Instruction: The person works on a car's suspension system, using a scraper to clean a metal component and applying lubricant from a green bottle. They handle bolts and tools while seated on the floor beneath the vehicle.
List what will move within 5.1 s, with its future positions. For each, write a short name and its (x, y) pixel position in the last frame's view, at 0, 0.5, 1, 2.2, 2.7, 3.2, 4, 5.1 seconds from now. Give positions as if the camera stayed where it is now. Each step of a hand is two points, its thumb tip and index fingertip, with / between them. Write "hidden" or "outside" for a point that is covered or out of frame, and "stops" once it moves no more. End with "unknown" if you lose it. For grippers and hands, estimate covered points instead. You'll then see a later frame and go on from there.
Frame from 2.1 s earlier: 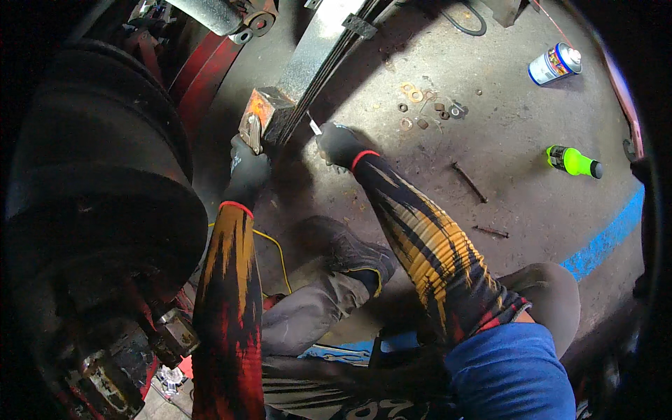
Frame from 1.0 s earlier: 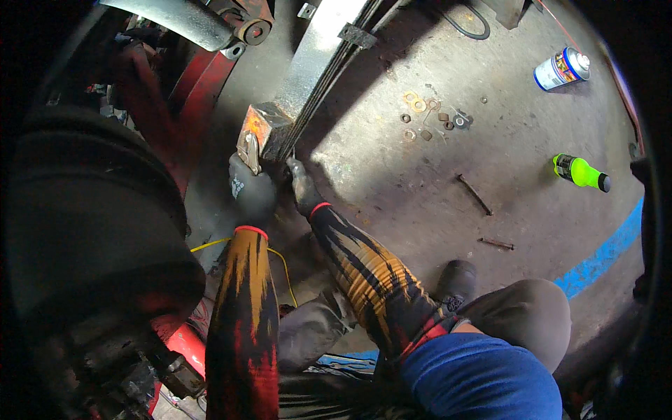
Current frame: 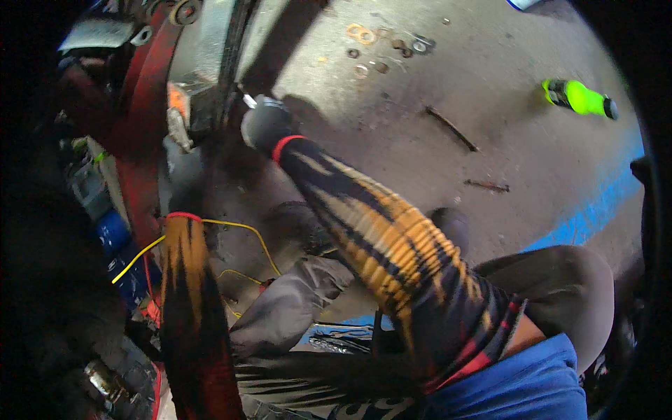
silver combination wrench: (250, 102) (238, 123) (242, 125) (251, 134) (248, 112) (254, 118) (247, 130) (256, 114)
locking pliers: (180, 131) (186, 136) (190, 135) (195, 141) stops
left hand: (202, 144)/(189, 135) (205, 147)/(188, 134) (203, 151)/(186, 136) (216, 145)/(190, 139) stops
right hand: (245, 113)/(254, 110) (236, 130)/(239, 127) (238, 131)/(242, 125) (247, 124)/(249, 135) (247, 123)/(258, 137) (257, 131)/(267, 124) (239, 139)/(242, 142) (245, 125)/(261, 126)

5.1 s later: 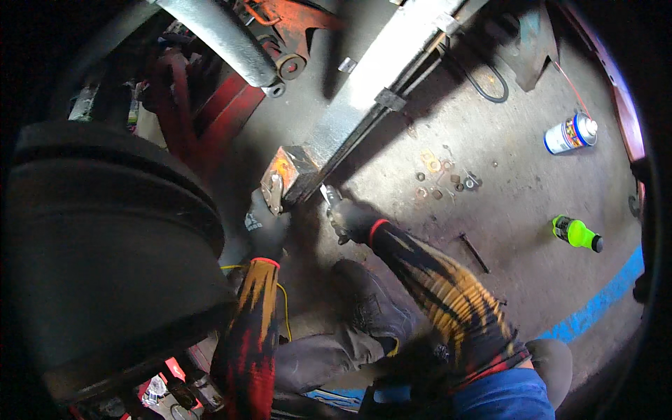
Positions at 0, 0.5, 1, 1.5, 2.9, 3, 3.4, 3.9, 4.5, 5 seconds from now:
silver combination wrench: (327, 196) (336, 197) (313, 201) (318, 200) (325, 196) (322, 198) (304, 202) (311, 203) (320, 194) (325, 198)
right hand: (317, 203)/(325, 206) (337, 216)/(339, 217) (311, 213)/(315, 212) (319, 194)/(313, 194) (322, 204)/(326, 203) (318, 204)/(321, 203) (302, 206)/(305, 205) (308, 201)/(303, 211) (307, 227)/(318, 207) (320, 209)/(328, 211)

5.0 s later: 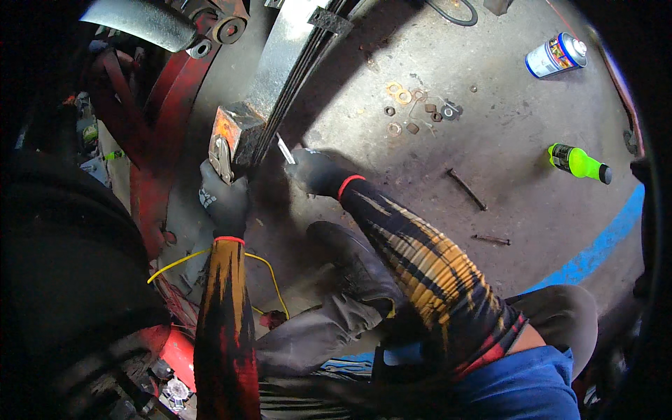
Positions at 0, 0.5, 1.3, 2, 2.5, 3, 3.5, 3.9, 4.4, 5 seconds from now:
silver combination wrench: (288, 155) (263, 168) (268, 168) (281, 162) (278, 164) (273, 164) (271, 170) (271, 163) (282, 156) (285, 158)
right hand: (284, 168)/(294, 169) (262, 176)/(266, 175) (260, 168)/(265, 159) (277, 179)/(283, 187) (276, 179)/(276, 179) (269, 177)/(271, 176) (270, 161)/(261, 164) (264, 163)/(263, 169) (282, 150)/(272, 176) (283, 172)/(286, 176)

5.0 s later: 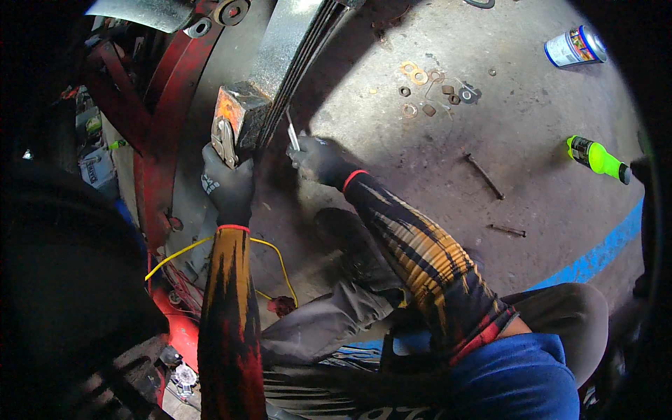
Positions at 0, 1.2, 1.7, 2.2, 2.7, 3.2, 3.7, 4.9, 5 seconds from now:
silver combination wrench: (294, 140) (280, 143) (281, 140) (293, 136) (280, 139) (276, 145) hidden (282, 139) (282, 138)
right hand: (292, 153)/(295, 158) (283, 134)/(267, 149) (276, 132)/(284, 148) (283, 152)/(293, 164) (273, 149)/(280, 150) (269, 161)/(271, 163) (268, 171)/(274, 161) (267, 144)/(273, 136) (269, 144)/(278, 138)

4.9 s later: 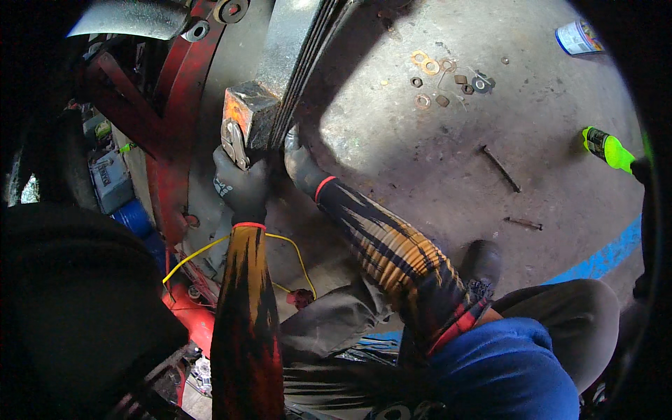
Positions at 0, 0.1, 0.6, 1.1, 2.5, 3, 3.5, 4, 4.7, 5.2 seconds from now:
silver combination wrench: (292, 134) (293, 133) (294, 134) (301, 134) (397, 152) stops
locking pliers: (235, 148) (235, 148) (235, 148) (235, 147) (243, 156) (242, 157) (258, 215) (264, 384) (317, 361) (328, 360)
left hand: (261, 155)/(235, 146) (260, 155)/(235, 147) (259, 156)/(234, 146) (258, 155)/(234, 144) (259, 177)/(242, 173) (261, 181)/(245, 176) (255, 211)/(268, 209) (269, 344)/(275, 340) (344, 342)/(341, 338) (336, 302)/(329, 298)
right hand: (277, 140)/(283, 131) (279, 140)/(288, 133) (292, 129)/(297, 153) (287, 140)/(300, 155) (588, 89)/(546, 14) unknown

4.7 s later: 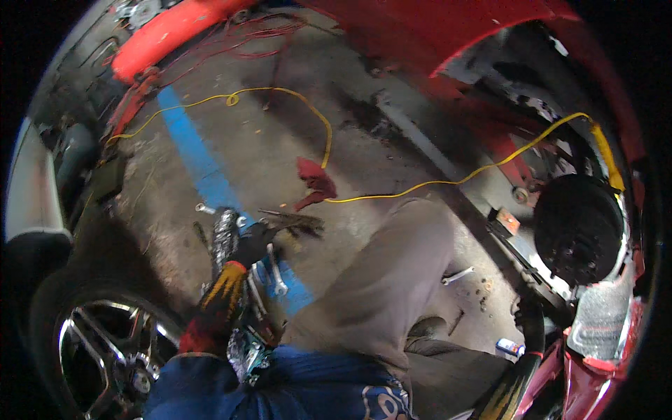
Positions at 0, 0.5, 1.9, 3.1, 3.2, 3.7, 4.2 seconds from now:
locking pliers: (294, 222) (310, 240) (310, 240) (310, 240) (310, 240) hidden hidden
left hand: (274, 239)/(270, 232) (296, 216)/(293, 206) (326, 202)/(324, 187) (371, 168)/(360, 148) (357, 168)/(345, 150) (339, 187)/(338, 173) (345, 187)/(347, 181)
right hand: (526, 304)/(521, 305) (481, 312)/(489, 314) (494, 309)/(506, 281) (432, 319)/(433, 302) (470, 312)/(477, 290) (437, 320)/(439, 296) (416, 318)/(421, 297)

